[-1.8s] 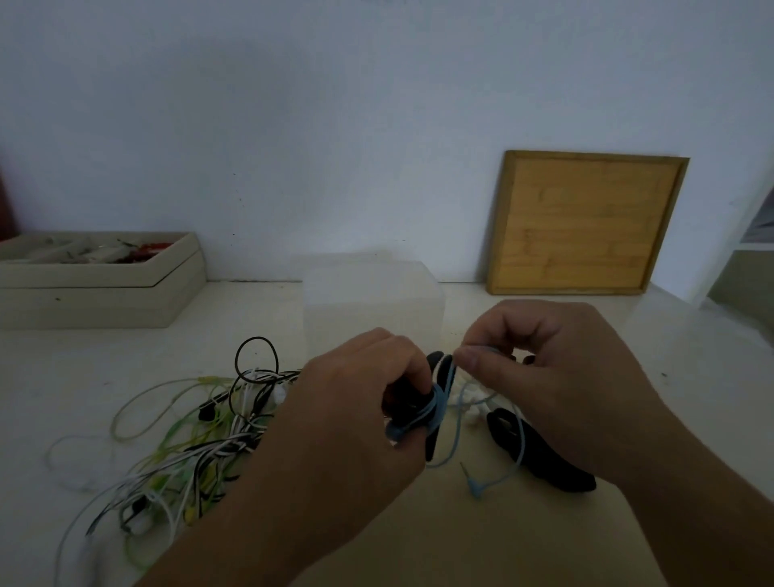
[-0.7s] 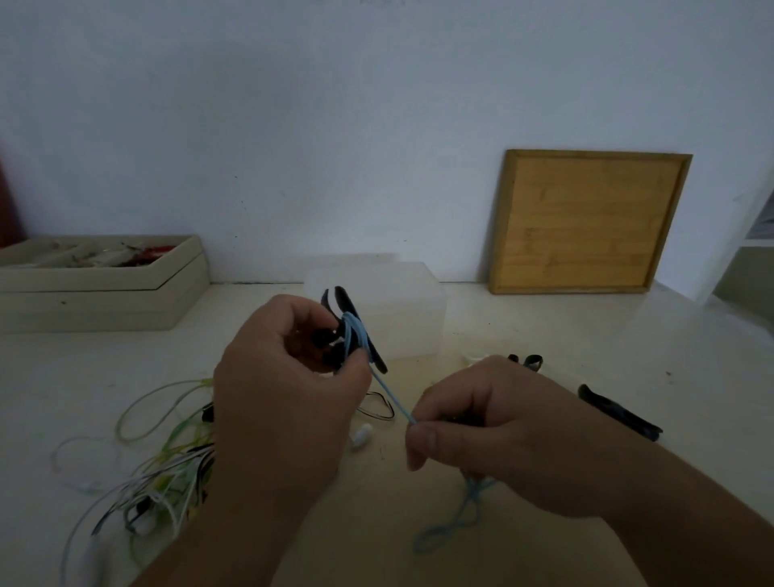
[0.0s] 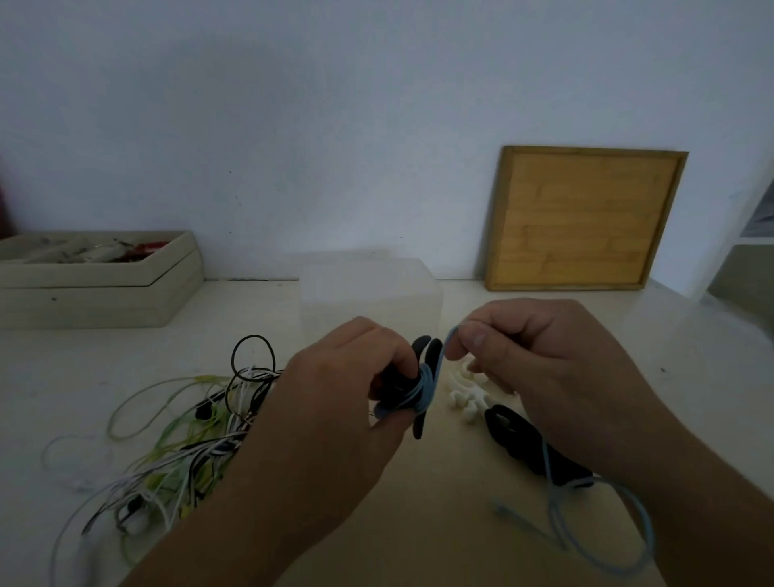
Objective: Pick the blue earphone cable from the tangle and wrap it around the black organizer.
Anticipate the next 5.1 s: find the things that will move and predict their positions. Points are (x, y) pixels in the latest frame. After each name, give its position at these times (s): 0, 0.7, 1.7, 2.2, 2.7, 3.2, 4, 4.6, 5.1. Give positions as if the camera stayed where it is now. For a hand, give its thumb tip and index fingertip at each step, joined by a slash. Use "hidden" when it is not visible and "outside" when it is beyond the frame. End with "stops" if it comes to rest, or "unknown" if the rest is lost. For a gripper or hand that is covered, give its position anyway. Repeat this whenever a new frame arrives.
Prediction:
blue earphone cable: (422, 387) (448, 411) (400, 354) (419, 390) (408, 379) (345, 325) (346, 327) (306, 335) (353, 350)
black cable organizer: (420, 382) (445, 410) (391, 346) (421, 383) (402, 376) (337, 321) (338, 325) (295, 328) (341, 340)
stack of black organizers: (536, 445) (536, 445) (536, 445) (536, 445) (536, 445) (535, 471) (535, 429) (536, 396) (536, 396)
left hand: (409, 416)/(415, 385) (441, 437)/(437, 405) (407, 382)/(393, 342) (428, 411)/(420, 385) (414, 406)/(397, 375) (357, 343)/(337, 318) (363, 344)/(335, 323) (321, 345)/(294, 323) (359, 365)/(342, 341)
right hand: (452, 316)/(446, 361) (462, 317)/(454, 359) (416, 413)/(409, 430) (440, 371)/(424, 395) (473, 369)/(455, 358) (477, 354)/(455, 407) (428, 446)/(414, 470) (547, 313)/(557, 344) (489, 295)/(484, 265)

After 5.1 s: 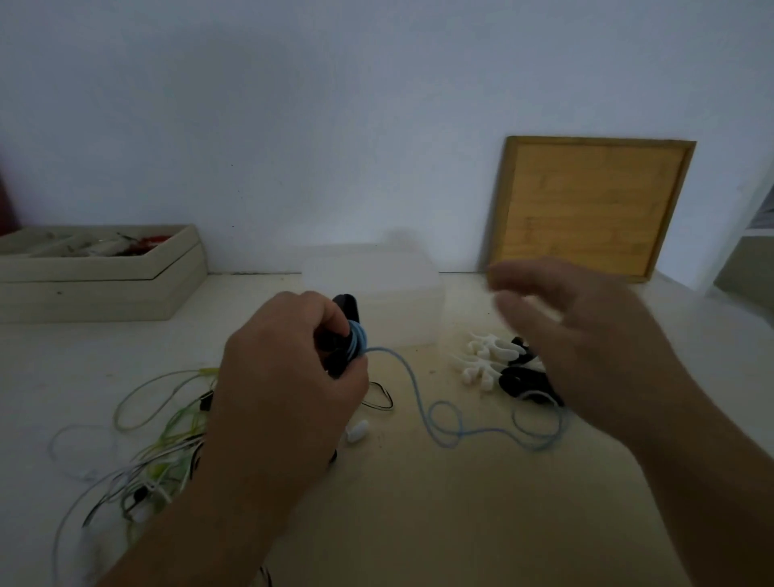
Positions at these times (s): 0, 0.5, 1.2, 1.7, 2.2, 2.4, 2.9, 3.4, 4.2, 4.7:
blue earphone cable: (356, 341) (428, 395) (401, 336) (401, 354) (430, 392) (433, 394) (442, 389) (459, 412) (366, 302) (336, 298)
black cable organizer: (343, 332) (423, 391) (395, 341) (395, 351) (427, 387) (429, 391) (438, 389) (454, 413) (366, 309) (333, 304)
left hand: (362, 357)/(345, 332) (439, 423)/(419, 387) (418, 371)/(386, 340) (416, 386)/(389, 343) (432, 423)/(424, 380) (432, 422)/(427, 383) (441, 413)/(436, 380) (459, 442)/(448, 402) (370, 318)/(367, 281) (338, 306)/(335, 272)
right hand: (492, 286)/(487, 256) (459, 314)/(458, 346) (412, 388)/(405, 430) (420, 396)/(424, 417) (439, 360)/(453, 378) (435, 347)/(454, 372) (446, 320)/(463, 359) (455, 343)/(467, 355) (467, 381)/(453, 369) (530, 291)/(502, 312)

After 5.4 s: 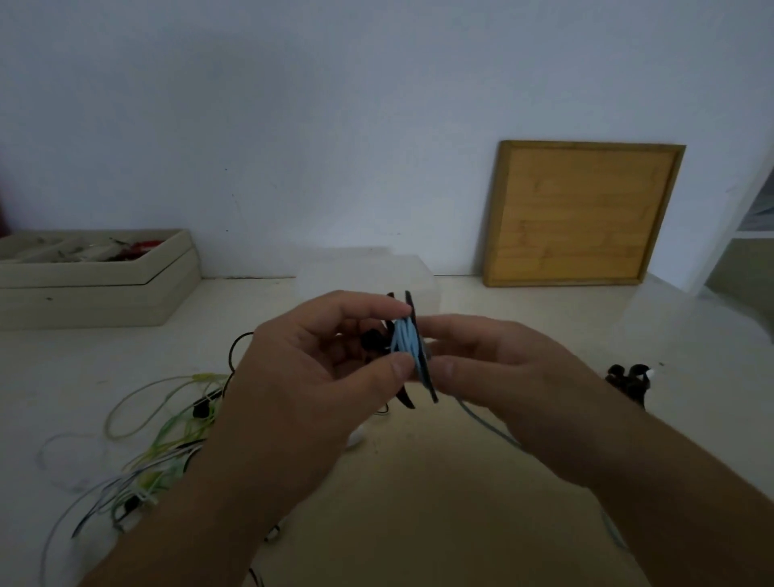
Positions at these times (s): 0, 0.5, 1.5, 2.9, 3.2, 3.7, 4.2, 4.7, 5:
blue earphone cable: (406, 339) (378, 325) (439, 394) (395, 345) (403, 367) (424, 392) (433, 412) (417, 396) (414, 375)
black cable organizer: (404, 346) (374, 332) (433, 396) (384, 341) (393, 356) (418, 392) (426, 414) (414, 401) (410, 378)
left hand: (421, 366)/(410, 318) (384, 345)/(373, 298) (442, 424)/(446, 332) (410, 369)/(406, 309) (414, 404)/(413, 340) (426, 418)/(441, 366) (437, 446)/(434, 381) (418, 428)/(414, 361) (425, 409)/(406, 346)
right hand: (417, 372)/(394, 331) (404, 388)/(383, 414) (444, 340)/(450, 350) (421, 389)/(405, 411) (413, 391)/(416, 417) (454, 347)/(447, 348) (505, 299)/(496, 307) (580, 275)/(586, 270) (502, 289)/(453, 328)

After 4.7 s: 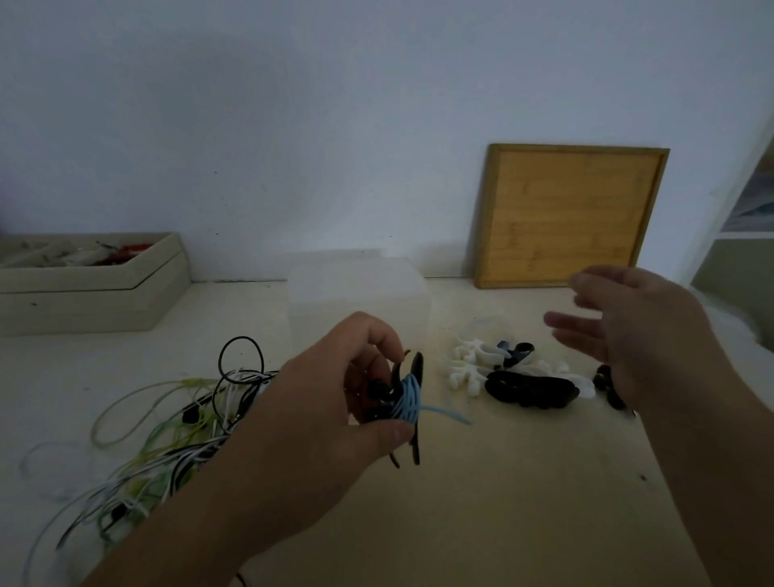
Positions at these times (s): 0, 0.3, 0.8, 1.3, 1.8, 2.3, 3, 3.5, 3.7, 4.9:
blue earphone cable: (408, 398) (403, 377) (376, 357) (439, 405) (407, 351) (382, 353) (415, 407) (433, 399) (402, 357) (386, 380)
black cable organizer: (404, 403) (400, 381) (367, 353) (433, 409) (402, 356) (376, 359) (410, 411) (430, 405) (396, 360) (374, 377)
left hand: (409, 430)/(404, 364) (415, 411)/(396, 348) (385, 386)/(370, 327) (441, 443)/(438, 355) (425, 389)/(395, 298) (393, 388)/(393, 316) (424, 436)/(436, 357) (437, 451)/(440, 342) (411, 398)/(397, 317) (412, 402)/(393, 304)
right hand: (568, 277)/(574, 271) (489, 292)/(442, 331) (370, 426)/(390, 448) (464, 301)/(453, 327) (401, 393)/(400, 435) (413, 390)/(406, 430) (422, 366)/(429, 390) (429, 351)/(421, 376) (398, 382)/(397, 421) (383, 395)/(394, 415)

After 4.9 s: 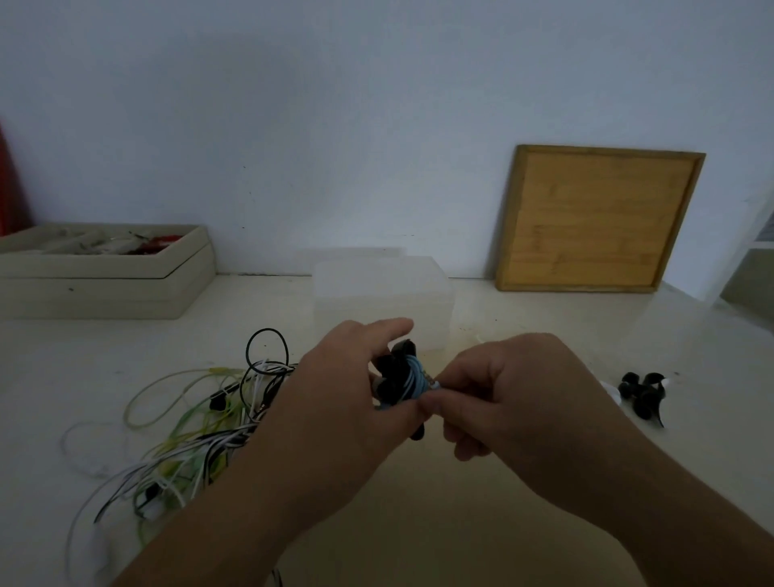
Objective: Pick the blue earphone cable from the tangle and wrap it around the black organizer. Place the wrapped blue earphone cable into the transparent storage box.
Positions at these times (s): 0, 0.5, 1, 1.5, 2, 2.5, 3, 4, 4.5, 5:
blue earphone cable: (414, 378) (391, 378) (399, 359) (415, 348) (414, 345) (404, 346) (406, 353) (432, 357) (404, 376) (416, 313)
black cable organizer: (402, 374) (407, 367) (419, 344) (434, 341) (429, 342) (416, 343) (416, 350) (434, 347) (397, 378) (426, 304)
transparent storage box lid: (381, 277) (381, 277) (381, 277) (381, 277) (381, 277) (381, 277) (381, 277) (381, 277) (401, 273) (390, 240)
left hand: (440, 400)/(421, 303) (436, 403)/(432, 323) (442, 359)/(446, 300) (429, 384)/(434, 313) (441, 375)/(431, 316) (408, 350)/(412, 315) (411, 362)/(418, 325) (366, 284)/(352, 259) (385, 295)/(381, 285) (394, 224)/(379, 213)
right hand: (411, 392)/(421, 412) (415, 385)/(413, 393) (430, 362)/(426, 373) (446, 365)/(443, 362) (440, 357)/(413, 331) (431, 361)/(404, 325) (433, 363)/(411, 334) (417, 367)/(414, 346) (382, 392)/(385, 374) (406, 301)/(410, 327)

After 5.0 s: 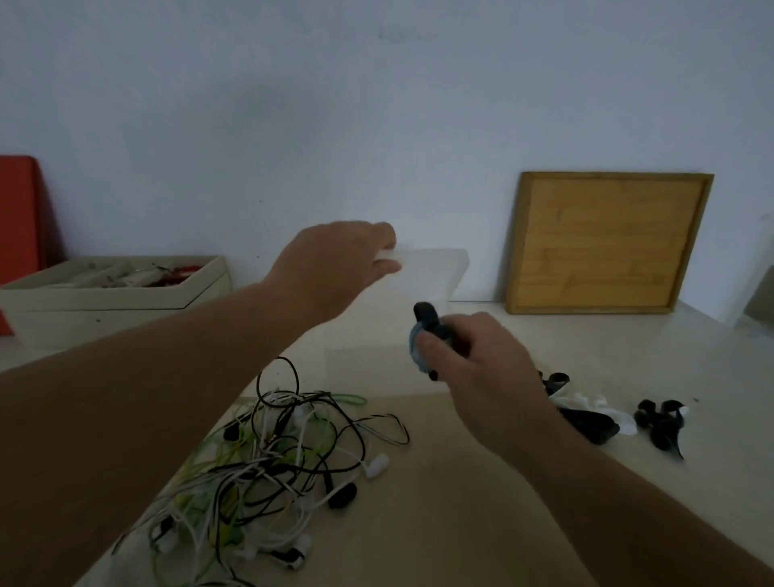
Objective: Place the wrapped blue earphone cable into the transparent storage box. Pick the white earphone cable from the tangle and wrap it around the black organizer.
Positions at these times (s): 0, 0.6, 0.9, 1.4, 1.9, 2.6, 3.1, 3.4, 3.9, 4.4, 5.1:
blue earphone cable: (421, 346) (355, 367) stops
black cable organizer: (431, 336) (360, 354) (353, 356) stops
transparent storage box lid: (397, 271) (405, 259) (406, 259) (399, 318) stops
white earphone cable: (376, 465) (376, 465) (376, 465) (376, 465) (363, 457) (394, 376) (380, 404) (347, 425) (337, 428) (369, 382) (419, 419)
tangle of earphone cables: (260, 478) (260, 478) (260, 478) (260, 478) (250, 502) (256, 500) (267, 512) (271, 493) (265, 492) (276, 470) (268, 464)
left hand: (400, 255)/(387, 244) (390, 235)/(395, 227) (393, 241)/(396, 233) (387, 333)/(387, 322) (333, 477)/(333, 441) (358, 431)/(306, 437) (368, 424)/(364, 449) (322, 356)/(336, 395) (324, 350)/(342, 396) (262, 360)/(275, 399) (217, 339)/(197, 309)
right hand: (412, 332)/(417, 357) (345, 340)/(373, 336) (346, 314)/(364, 330) (406, 350)/(404, 364) (363, 460)/(354, 456) (399, 369)/(384, 370) (399, 385)/(390, 378) (363, 442)/(346, 407) (329, 431)/(329, 408) (386, 389)/(382, 384) (427, 380)/(406, 378)

